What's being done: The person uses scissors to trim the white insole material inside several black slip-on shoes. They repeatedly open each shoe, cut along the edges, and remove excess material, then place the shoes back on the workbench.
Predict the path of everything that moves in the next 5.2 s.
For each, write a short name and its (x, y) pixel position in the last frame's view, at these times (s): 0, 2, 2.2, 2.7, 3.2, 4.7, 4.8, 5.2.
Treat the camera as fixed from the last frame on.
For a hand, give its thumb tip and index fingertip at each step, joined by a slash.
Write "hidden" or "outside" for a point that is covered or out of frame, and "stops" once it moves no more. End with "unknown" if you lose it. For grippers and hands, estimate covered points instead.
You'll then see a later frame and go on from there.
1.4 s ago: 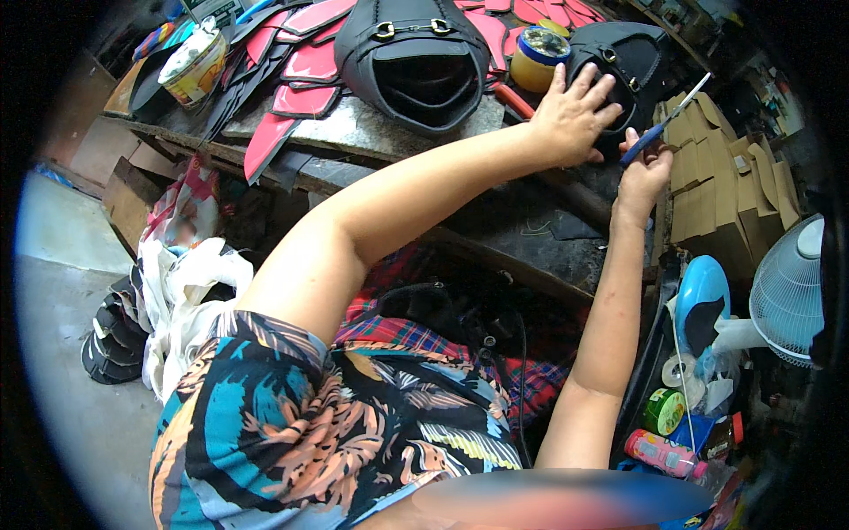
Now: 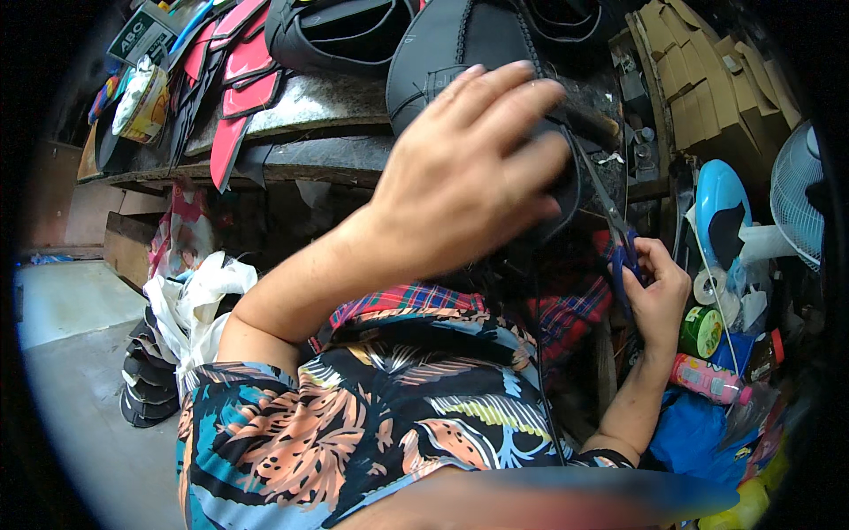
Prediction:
blue-handled scissors: (614, 225) (632, 220) (633, 212) (629, 206) (654, 225) (633, 194) (647, 195) (621, 213)
black buckled slip-on shoe upper: (475, 99) (504, 145) (504, 139) (503, 137) (507, 141) (498, 132) stops
left hand: (538, 210)/(548, 150) (518, 210)/(526, 157) (519, 206)/(527, 152) (519, 204)/(526, 153) (517, 197)/(528, 149) (515, 105)/(526, 88) (472, 88)/(483, 64) (480, 97)/(496, 81)
right hand: (618, 270)/(634, 246) (633, 266)/(660, 248) (634, 254)/(666, 241) (639, 248)/(659, 234) (650, 267)/(669, 251) (638, 231)/(648, 223) (645, 229)/(653, 220) (623, 255)/(637, 242)

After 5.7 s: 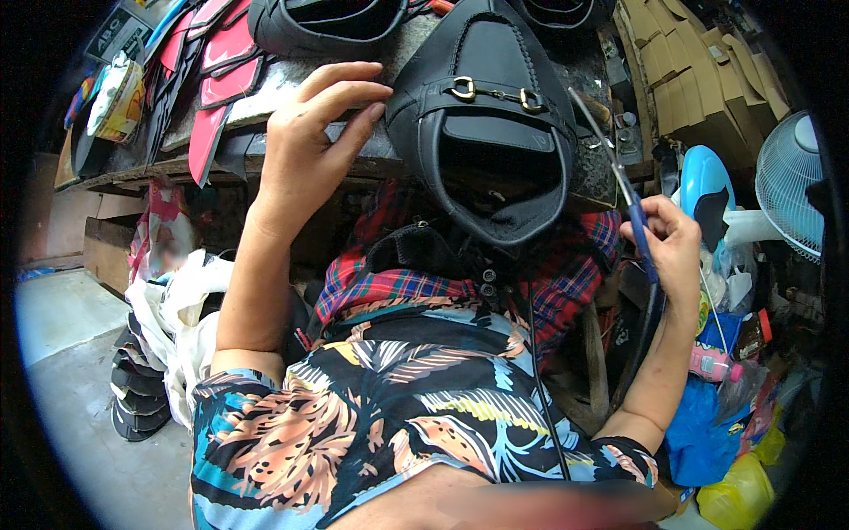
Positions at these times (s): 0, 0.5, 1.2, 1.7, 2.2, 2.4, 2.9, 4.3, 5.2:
blue-handled scissors: (625, 185) (634, 177) (572, 112) (576, 73) (552, 126) (579, 107) (570, 98) (599, 186) (571, 188)
black buckled slip-on shoe upper: (487, 115) (487, 115) (496, 124) (492, 137) (492, 140) (492, 140) (499, 120) (526, 110) (520, 116)
left hand: (384, 110)/(393, 90) (370, 124)/(378, 105) (437, 99)/(436, 91) (436, 104)/(434, 94) (434, 109)/(433, 100) (424, 113)/(423, 95) (483, 187)/(484, 176) (484, 149)/(493, 144) (471, 154)/(485, 139)
right hand: (621, 226)/(631, 217) (628, 224)/(641, 216) (624, 157)/(639, 101) (647, 115)/(653, 73) (645, 152)/(638, 101) (661, 151)/(652, 94) (651, 139)/(653, 89) (615, 222)/(631, 199) (600, 228)/(612, 193)

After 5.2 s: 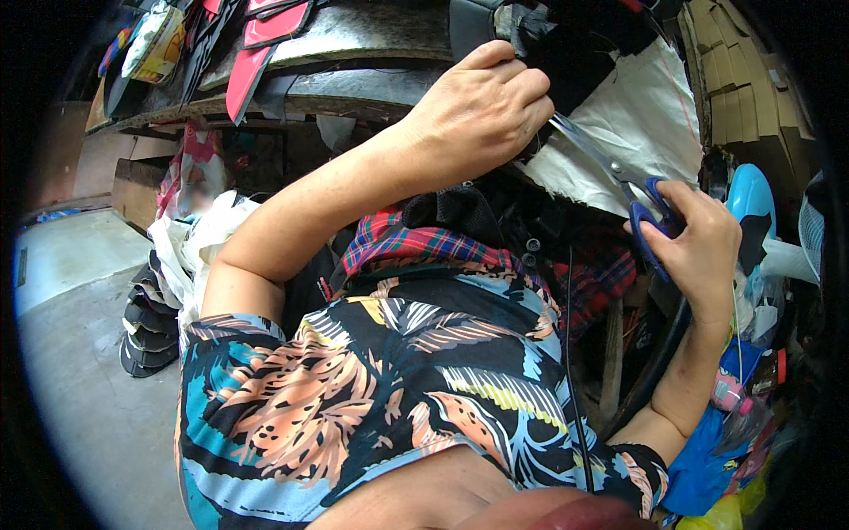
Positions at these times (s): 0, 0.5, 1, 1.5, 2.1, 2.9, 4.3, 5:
blue-handled scissors: (621, 175) (613, 182) (629, 199) (670, 138) (665, 144) (672, 154) (650, 159) (657, 170)
black buckled slip-on shoe upper: (577, 86) (579, 76) (578, 72) (584, 74) (571, 109) (566, 114) stops
left hand: (520, 119)/(536, 105) (529, 110)/(545, 96) (529, 79)/(521, 60) (534, 164)/(537, 155) (571, 62)/(578, 55) (587, 82)/(608, 77) (583, 61)/(598, 59) (588, 68)/(603, 58)
right hand: (645, 223)/(663, 188) (626, 231)/(653, 192) (642, 242)/(668, 219) (683, 188)/(708, 167) (677, 190)/(695, 168) (691, 205)/(712, 187) (670, 216)/(692, 189) (672, 225)/(695, 198)

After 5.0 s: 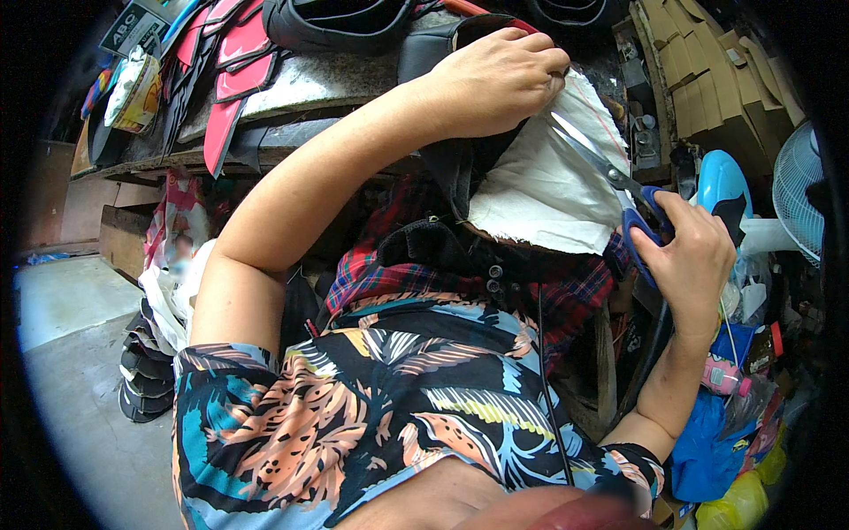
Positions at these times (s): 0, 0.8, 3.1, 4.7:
blue-handled scissors: (617, 178) (636, 187) (578, 36) (595, 26)
black buckled slip-on shoe upper: (520, 135) (516, 113) hidden outside
left hand: (539, 90)/(554, 77) (484, 192)/(512, 175) outside unknown
right hand: (639, 228)/(658, 198) (639, 226)/(661, 205) (570, 46)/(594, 37) (588, 56)/(610, 47)

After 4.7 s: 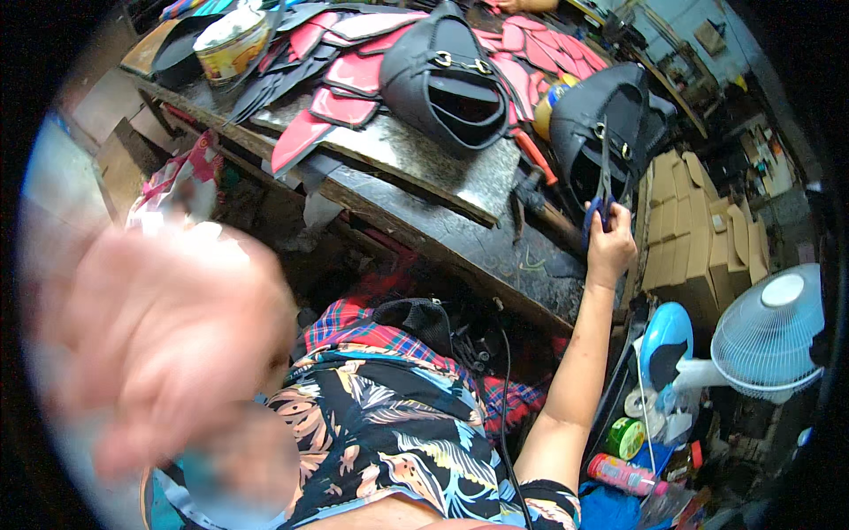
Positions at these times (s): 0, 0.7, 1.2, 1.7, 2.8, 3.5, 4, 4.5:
blue-handled scissors: (605, 185) (600, 188) (568, 213) (556, 222) (554, 225) (566, 243) (552, 240) (572, 215)
black buckled slip-on shoe upper: (444, 82) (460, 113) (470, 136) (467, 146) (466, 154) (473, 149) (473, 147) (457, 139)
right hand: (590, 209)/(610, 206) (586, 217)/(604, 210) (563, 246)/(578, 242) (562, 256)/(580, 248) (555, 263)/(577, 246) (557, 276)/(575, 268) (548, 274)/(566, 267) (567, 247)/(582, 248)

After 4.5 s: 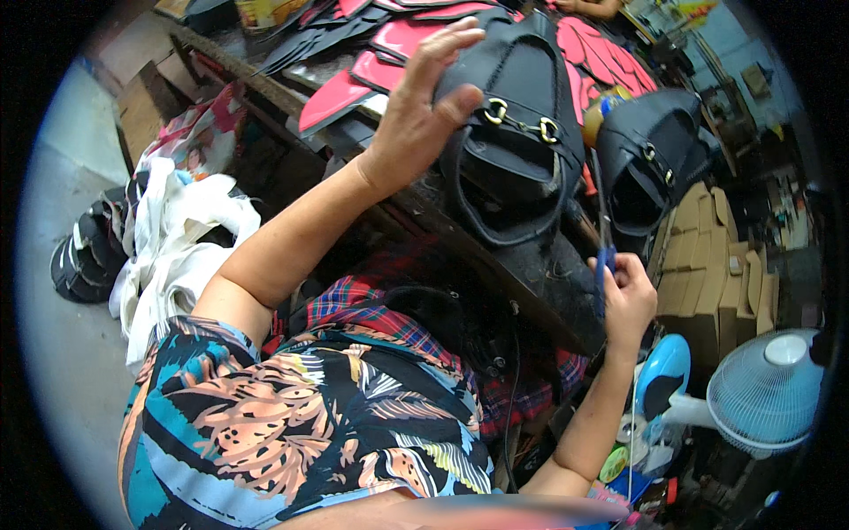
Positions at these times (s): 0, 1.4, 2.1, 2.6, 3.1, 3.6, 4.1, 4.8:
blue-handled scissors: (605, 231) (561, 155) (560, 130) (547, 173) (649, 183) (702, 399) (576, 360) (600, 358)
black buckled slip-on shoe upper: (512, 130) (518, 140) (521, 145) (526, 149) (529, 148) (574, 165) (570, 250) (589, 291)
left hand: (482, 101)/(478, 38) (476, 141)/(478, 127) (458, 136)/(471, 111) (468, 157)/(462, 150) (481, 256)/(508, 219) (497, 188)/(514, 165) (520, 209)/(509, 174) (530, 367)/(548, 360)
right hand: (594, 262)/(608, 266) (632, 200)/(638, 155) (628, 172)/(635, 138) (612, 225)/(615, 183) (673, 260)/(699, 220) (656, 409)/(690, 404) (564, 394)/(587, 386) (584, 389)/(604, 382)

